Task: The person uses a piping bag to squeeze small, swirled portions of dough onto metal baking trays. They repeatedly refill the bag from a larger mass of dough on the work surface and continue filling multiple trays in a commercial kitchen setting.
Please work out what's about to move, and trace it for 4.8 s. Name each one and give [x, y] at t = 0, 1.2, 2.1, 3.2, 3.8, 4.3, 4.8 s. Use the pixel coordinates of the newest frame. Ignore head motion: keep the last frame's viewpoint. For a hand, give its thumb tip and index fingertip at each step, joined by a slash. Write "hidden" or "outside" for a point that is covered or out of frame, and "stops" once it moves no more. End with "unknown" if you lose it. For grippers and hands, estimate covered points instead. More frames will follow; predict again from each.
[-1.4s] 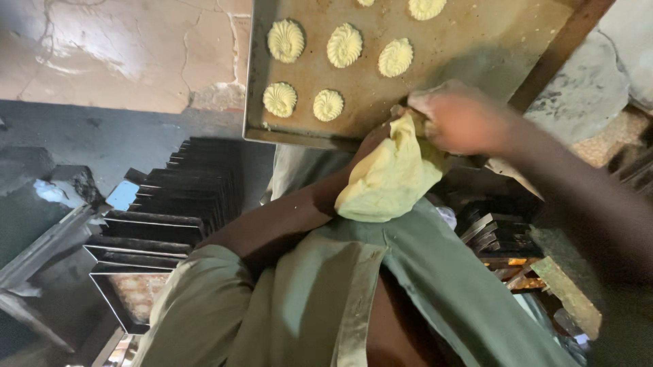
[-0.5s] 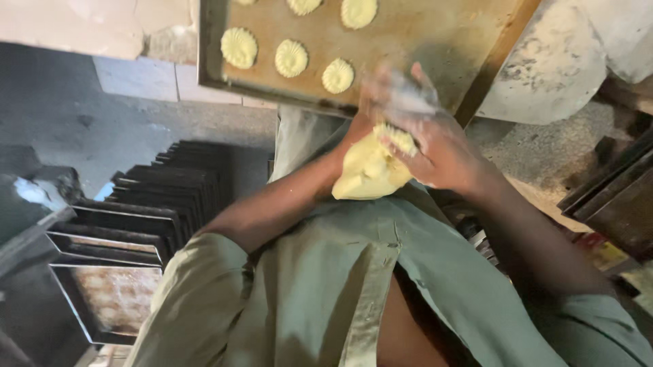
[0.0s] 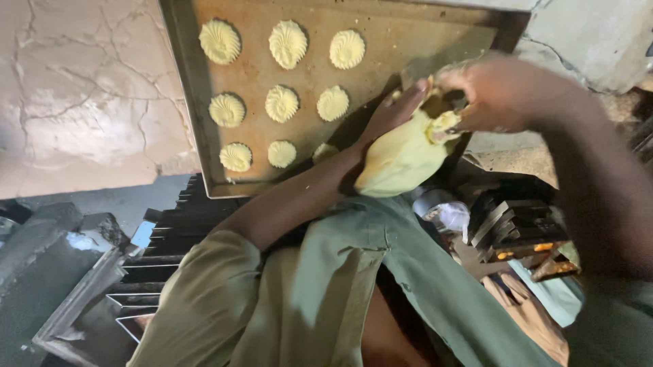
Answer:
lump of yellow dough: [405, 156] [395, 201] [387, 226] [422, 170] [455, 153] [449, 181] [428, 212]
metal piping nozzle: hidden hidden [385, 162] [440, 103] hidden hidden [432, 156]
left hand: [425, 79]/[439, 94] [390, 129]/[417, 139] [384, 164]/[406, 165] [455, 110]/[460, 121] [462, 79]/[484, 103] [445, 123]/[475, 134] [440, 153]/[459, 158]
right hand: [439, 117]/[436, 86] [403, 141]/[401, 127] [405, 180]/[395, 159] [473, 126]/[462, 110] [483, 86]/[477, 70] [455, 124]/[451, 109] [459, 176]/[449, 150]

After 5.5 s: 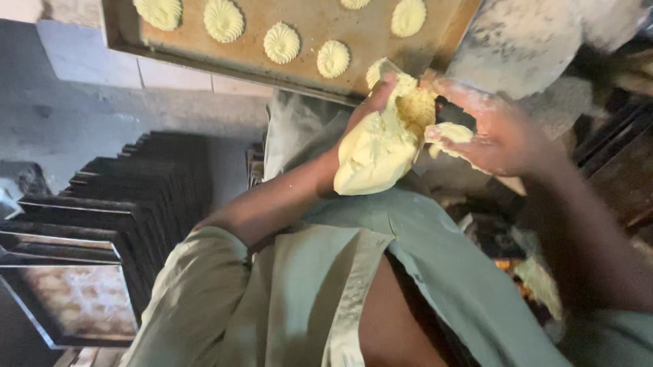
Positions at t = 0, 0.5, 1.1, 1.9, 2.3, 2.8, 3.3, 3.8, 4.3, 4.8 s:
lump of yellow dough: [380, 145] [401, 180] [262, 124] [286, 109] [337, 114] [287, 119] [185, 153] [194, 191] [258, 165] [166, 181]
metal piping nozzle: [388, 69] hidden hidden [385, 39] [373, 57] [360, 77] [282, 153] [286, 202] hidden hidden
baking tray with dough swirls: [291, 39] [291, 39] [291, 39] [291, 39] [291, 39] outside [305, 91] [282, 265] [309, 276] [318, 237]
left hand: [393, 82]/[426, 98] [452, 106]/[482, 135] [333, 49]/[360, 114] [373, 29]/[401, 84] [404, 59]/[424, 99] [349, 88]/[363, 126] [265, 155]/[266, 188] [269, 200]/[268, 221] [324, 154]/[330, 171] [178, 112]/[251, 118]
right hand: [425, 135]/[422, 83] [474, 207]/[501, 118] [306, 172]/outside [395, 68]/[396, 40] [384, 103]/[409, 7] [411, 55]/[419, 62] [283, 212]/[300, 214] [229, 284]/[231, 282] [353, 232]/[352, 223] [346, 69]/[360, 60]

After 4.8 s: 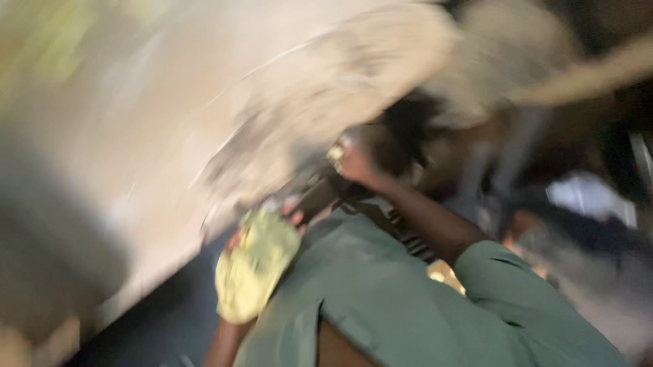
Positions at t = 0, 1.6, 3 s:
lump of yellow dough: [255, 265] [153, 296] [229, 196]
metal piping nozzle: hidden [123, 256] [205, 158]
empty metal baking tray: hidden [307, 80] [246, 127]
left hand: [239, 229]/[271, 210] [131, 263]/[147, 251] [204, 154]/[220, 152]
right hand: [327, 155]/[331, 145] [246, 146]/[237, 116] [245, 144]/[233, 136]

